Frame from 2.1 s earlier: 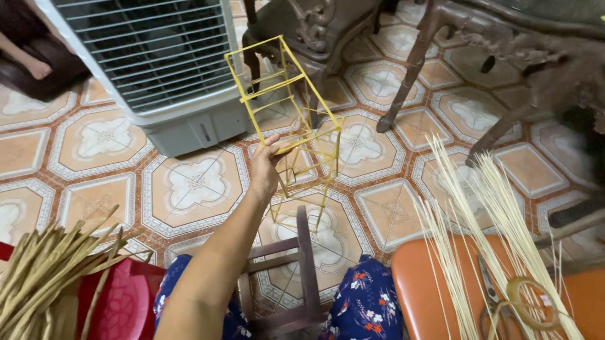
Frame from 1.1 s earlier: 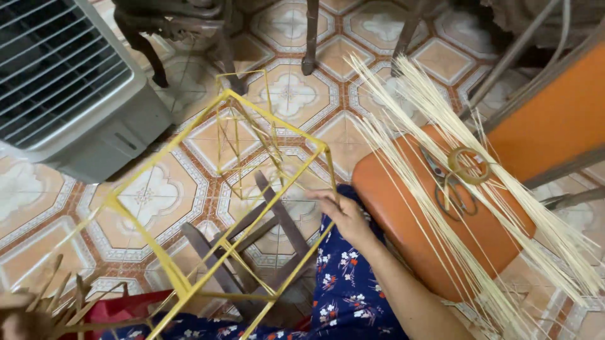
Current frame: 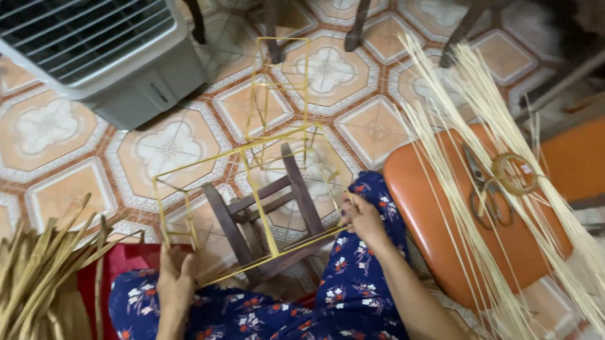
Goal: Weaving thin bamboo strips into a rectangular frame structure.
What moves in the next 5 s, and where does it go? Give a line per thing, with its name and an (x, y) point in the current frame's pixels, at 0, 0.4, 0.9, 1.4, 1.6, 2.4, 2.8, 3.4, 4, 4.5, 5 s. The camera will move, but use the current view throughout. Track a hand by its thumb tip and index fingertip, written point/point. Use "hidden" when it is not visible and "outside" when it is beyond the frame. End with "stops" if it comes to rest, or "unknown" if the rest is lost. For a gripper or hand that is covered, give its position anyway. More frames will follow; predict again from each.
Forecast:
yellow rectangular wire frame: (253, 203) (242, 201) (247, 190) (263, 208) stops
short bundle of bamboo strips: (452, 203) (463, 200) (467, 210) (458, 209) (468, 201) outside (334, 164) (330, 158) (386, 241) (330, 276) outside
brown fiber tying strand: hidden hidden hidden hidden hidden hidden hidden hidden hidden (332, 288) (341, 322)
left hand: (185, 255)/(167, 241) (193, 264)/(167, 248) (196, 254)/(173, 244) (258, 256)/(245, 235) (278, 258)/(269, 237) (333, 263)/(332, 242) (368, 226)/(375, 218) (256, 264)/(262, 263) (317, 286)/(328, 296) (312, 293)/(321, 270) (314, 308)/(317, 280)
right hand: (348, 206)/(344, 199) (443, 221)/(463, 206) (442, 236)/(467, 225) (441, 225)/(450, 228) (449, 224)/(453, 226) (523, 204)/(505, 188) (390, 238)/(380, 218) (473, 187)/(486, 178) (359, 270)/(350, 253) (353, 299)/(342, 284) (317, 261)/(316, 244)

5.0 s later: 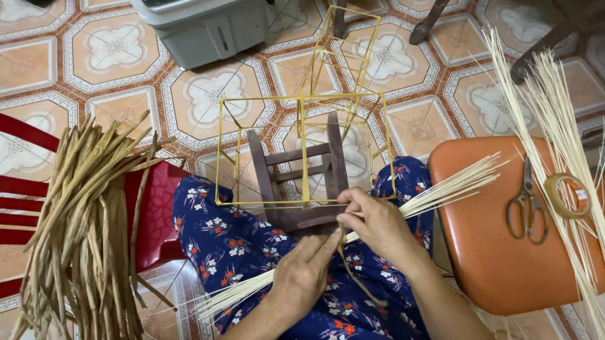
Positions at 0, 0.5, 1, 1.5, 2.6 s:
short bundle of bamboo strips: (354, 234) (367, 198) (373, 199) (372, 205) (395, 217)
brown fiber tying strand: (352, 274) (310, 216) (329, 233) (303, 221) (317, 229)
left hand: (328, 255)/(340, 229) (329, 236)/(340, 226) (325, 234)/(336, 242) (325, 237)/(334, 231) (317, 246)/(323, 254)
right hand: (340, 216)/(343, 201) (382, 226)/(376, 215) (350, 250)/(355, 242) (348, 240)/(353, 232) (344, 239)/(344, 219)

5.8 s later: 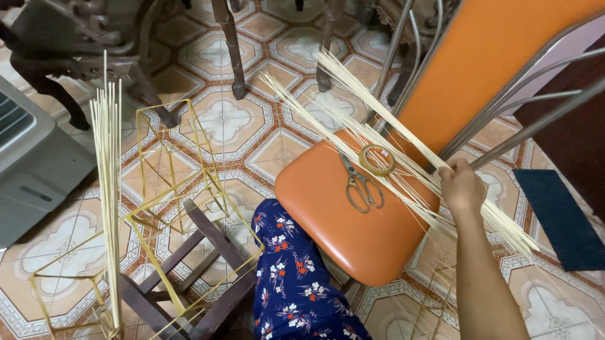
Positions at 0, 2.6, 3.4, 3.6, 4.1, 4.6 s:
short bundle of bamboo strips: hidden (148, 236) (352, 135) (409, 132) (395, 168) (383, 168)
long tied bundle of bamboo strips: (425, 151) (343, 205) (343, 205) (343, 205) (343, 205) (347, 214)
right hand: (442, 168)/(447, 168) (400, 196)/(399, 195) (414, 213)/(410, 200) (457, 206)/(454, 196) (402, 197)/(407, 191) (369, 235)/(378, 225)

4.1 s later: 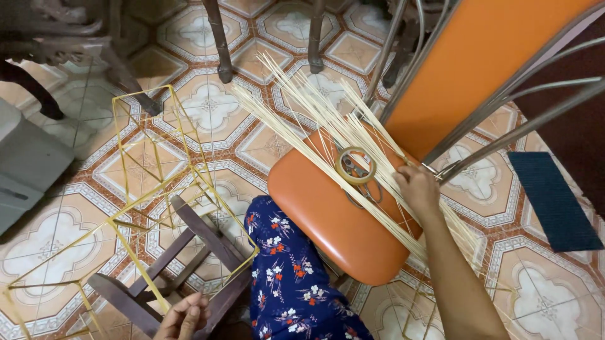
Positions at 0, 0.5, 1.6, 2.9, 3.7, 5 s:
yellow rectangular wire frame: (132, 264) (132, 264) (132, 264) (132, 264) (127, 267) (9, 282)
short bundle of bamboo strips: (392, 144) (376, 142) stops
long tied bundle of bamboo strips: (340, 181) (344, 192) (312, 171) (195, 282) (222, 202) (209, 187)
left hand: (193, 310)/(197, 297) (192, 323)/(194, 311) (186, 330)/(189, 315) outside outside outside
right hand: (399, 173)/(404, 167) (365, 212)/(375, 202) (331, 194)/(315, 179) (254, 286)/(244, 288) (317, 243)/(301, 234) (349, 254)/(328, 244)

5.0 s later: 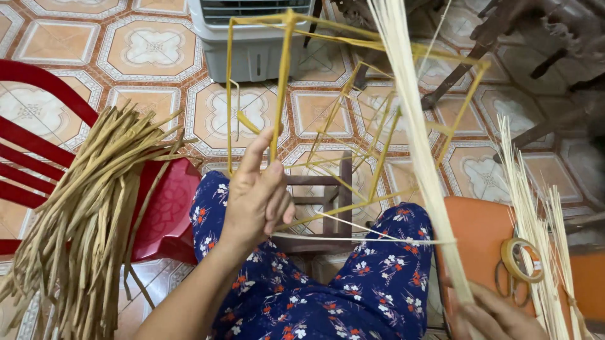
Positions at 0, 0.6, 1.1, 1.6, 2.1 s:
yellow rectangular wire frame: (345, 123) (316, 106) (336, 99) (341, 126) (308, 144)
long tied bundle of bamboo strips: (425, 170) (368, 167) (384, 138) (461, 169) outside
left hand: (276, 167)/(277, 130) (241, 98)/(242, 71) (245, 81)/(246, 63) (264, 118)/(267, 108) (242, 165)/(249, 151)
right hand: (467, 311)/(451, 287) (373, 204)/(361, 195) (362, 161)/(357, 152) (459, 203)/(448, 184) outside

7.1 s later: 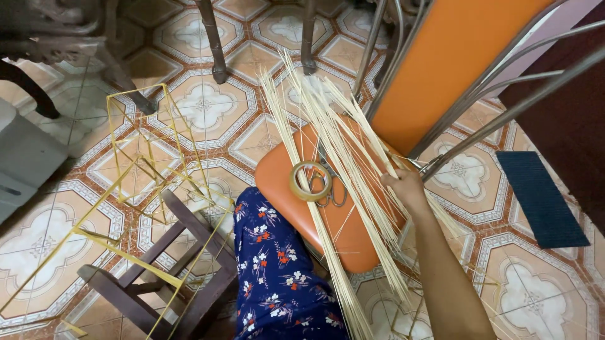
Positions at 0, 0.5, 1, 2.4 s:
thin bundle of bamboo strips: (364, 184) (398, 162) (322, 168) (192, 268)
right hand: (383, 178)/(386, 176) (397, 182)/(391, 185) (359, 220)/(357, 217) (357, 186)/(356, 174)

